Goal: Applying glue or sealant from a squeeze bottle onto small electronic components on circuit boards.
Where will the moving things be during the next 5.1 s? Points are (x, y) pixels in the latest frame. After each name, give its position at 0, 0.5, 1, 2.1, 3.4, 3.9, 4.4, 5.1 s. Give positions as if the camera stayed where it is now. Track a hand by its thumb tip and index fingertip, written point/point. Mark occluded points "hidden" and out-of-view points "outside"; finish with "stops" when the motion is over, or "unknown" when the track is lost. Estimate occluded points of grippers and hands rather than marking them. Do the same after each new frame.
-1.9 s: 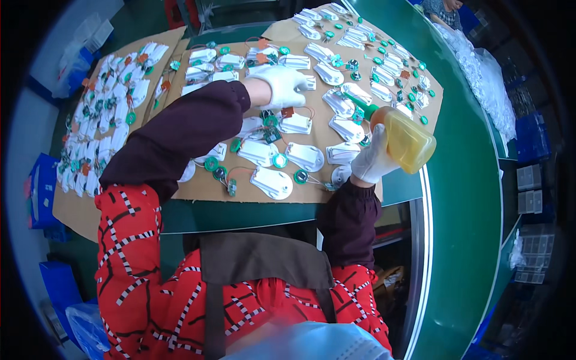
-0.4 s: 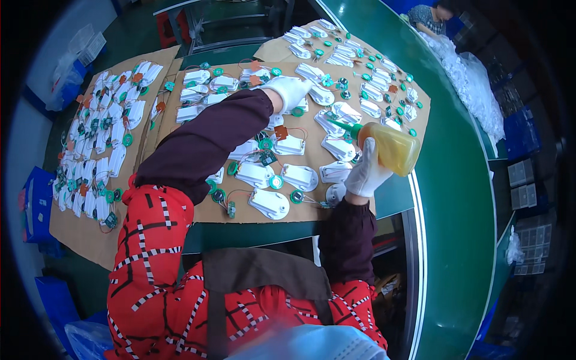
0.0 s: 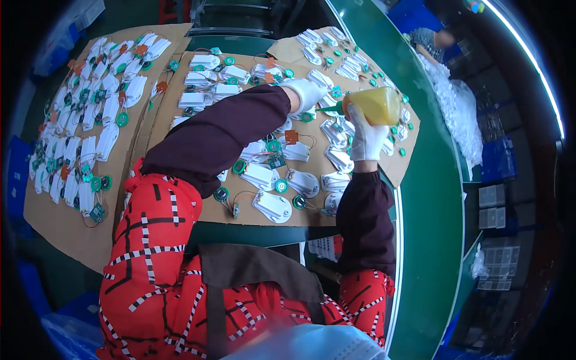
yellow glue squeeze bottle with green nozzle: (372, 106) (357, 98) (349, 98) (363, 105) (354, 103) (362, 110) (369, 107) (445, 178)
left hand: (311, 99)/(318, 94) (308, 107)/(314, 98) (307, 104)/(309, 99) (305, 105)/(307, 99) (307, 108)/(308, 99) (305, 108)/(307, 100) (305, 106)/(307, 100) (304, 108)/(301, 98)
right hand: (354, 106)/(362, 100) (334, 102)/(346, 95) (326, 103)/(340, 94) (340, 105)/(351, 99) (330, 106)/(345, 97) (341, 112)/(354, 102) (352, 105)/(361, 102) (443, 175)/(442, 161)

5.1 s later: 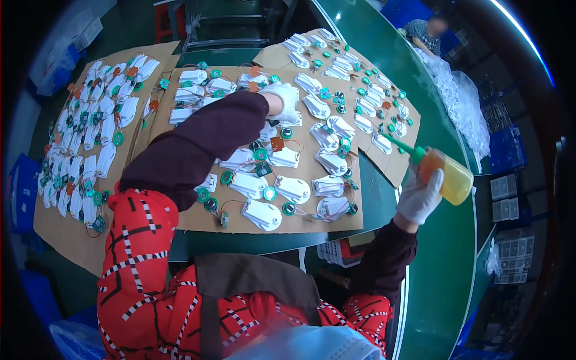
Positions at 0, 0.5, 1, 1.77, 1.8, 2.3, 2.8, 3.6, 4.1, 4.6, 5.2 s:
yellow glue squeeze bottle with green nozzle: (445, 175) (451, 197) (439, 202) (437, 204) (437, 200) (436, 180) (366, 87) (336, 82) (334, 77) (328, 81) (336, 87)
left hand: (293, 113)/(290, 103) (286, 86)/(287, 84) (284, 91)/(285, 88) (291, 89)/(290, 86) (289, 90)/(288, 86) (295, 91)/(296, 82) (294, 80)/(295, 78) (298, 91)/(299, 81) (292, 90)/(296, 82) (291, 87)/(295, 83) (293, 92)/(292, 85)
right hand: (441, 171)/(441, 156) (450, 196)/(448, 181) (443, 204)/(436, 188) (440, 204)/(432, 188) (440, 203)/(431, 187) (434, 180)/(427, 163) (349, 89)/(359, 78) (314, 88)/(334, 73) (311, 83)/(327, 71) (308, 88)/(323, 75) (314, 92)/(328, 79)

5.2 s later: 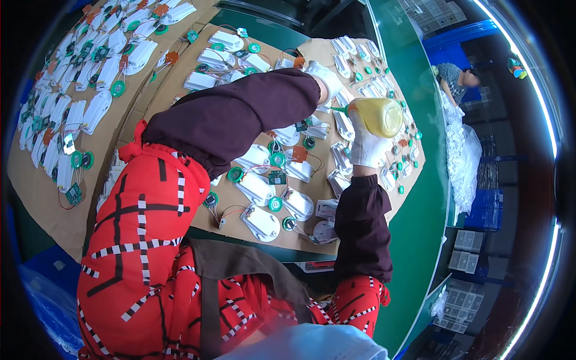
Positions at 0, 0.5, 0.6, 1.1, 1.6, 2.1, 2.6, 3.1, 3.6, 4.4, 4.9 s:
yellow glue squeeze bottle with green nozzle: (376, 117) (376, 113) (372, 110) (374, 117) (379, 116) (437, 159) (437, 174) (425, 160) (394, 106) (382, 96) (384, 104)
left hand: (326, 98)/(327, 90) (326, 98)/(324, 90) (321, 97)/(325, 91) (319, 96)/(320, 89) (319, 99)/(318, 89) (325, 93)/(327, 86) (340, 89)/(343, 88) (339, 90)/(339, 81) (331, 83)/(329, 84) stops
right hand: (354, 112)/(371, 105) (353, 108)/(373, 103) (348, 107)/(369, 101) (352, 113)/(370, 105) (359, 111)/(374, 107) (429, 149)/(436, 145) (432, 168)/(437, 162) (415, 153)/(425, 148) (375, 104)/(386, 98) (362, 92)/(375, 89) (368, 99)/(378, 96)

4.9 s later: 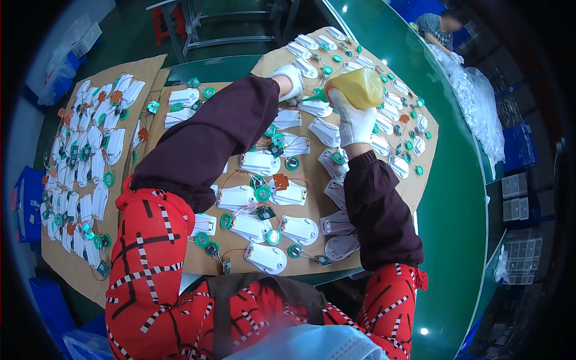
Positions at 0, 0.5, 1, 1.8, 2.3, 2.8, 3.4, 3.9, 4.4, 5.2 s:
yellow glue squeeze bottle with green nozzle: (355, 89) (359, 88) (359, 84) (360, 90) (430, 134) (424, 259) (426, 291) (433, 302) (436, 310) (435, 308)
left hand: (301, 91)/(302, 94) (300, 93)/(299, 92) (300, 93)/(296, 89) (302, 93)/(302, 94) (299, 89)/(295, 81) (303, 86)/(309, 73) (303, 312)/(310, 307) (299, 295)/(303, 295) (305, 297)/(308, 296) (269, 292)/(264, 285)
right hand: (333, 93)/(346, 83) (340, 89)/(350, 83) (340, 85)/(350, 80) (341, 92)/(349, 85) (426, 131)/(416, 120) (429, 261)/(424, 245) (432, 293)/(429, 281) (436, 300)/(436, 292) (440, 313)/(439, 300) (440, 306)/(438, 297)

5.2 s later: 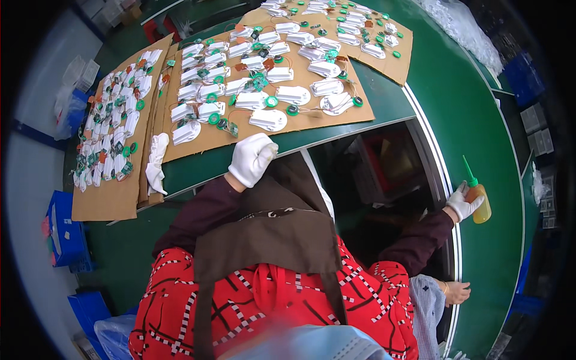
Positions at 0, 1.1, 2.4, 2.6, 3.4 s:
yellow glue squeeze bottle with green nozzle: (478, 202) (473, 205) (397, 119) (393, 121) (382, 121)
white plastic housing with wired circuit board: (337, 103) hidden (329, 118) (329, 118) (333, 107)
left hand: (274, 147)/(271, 152) (339, 105)/(341, 101) (334, 103)/(340, 107) (335, 104)/(342, 103) (335, 125)/(334, 120)
right hand: (482, 197)/(477, 190) (476, 204)/(473, 194) (368, 121)/(392, 100) (364, 125)/(388, 100) (355, 124)/(373, 96)

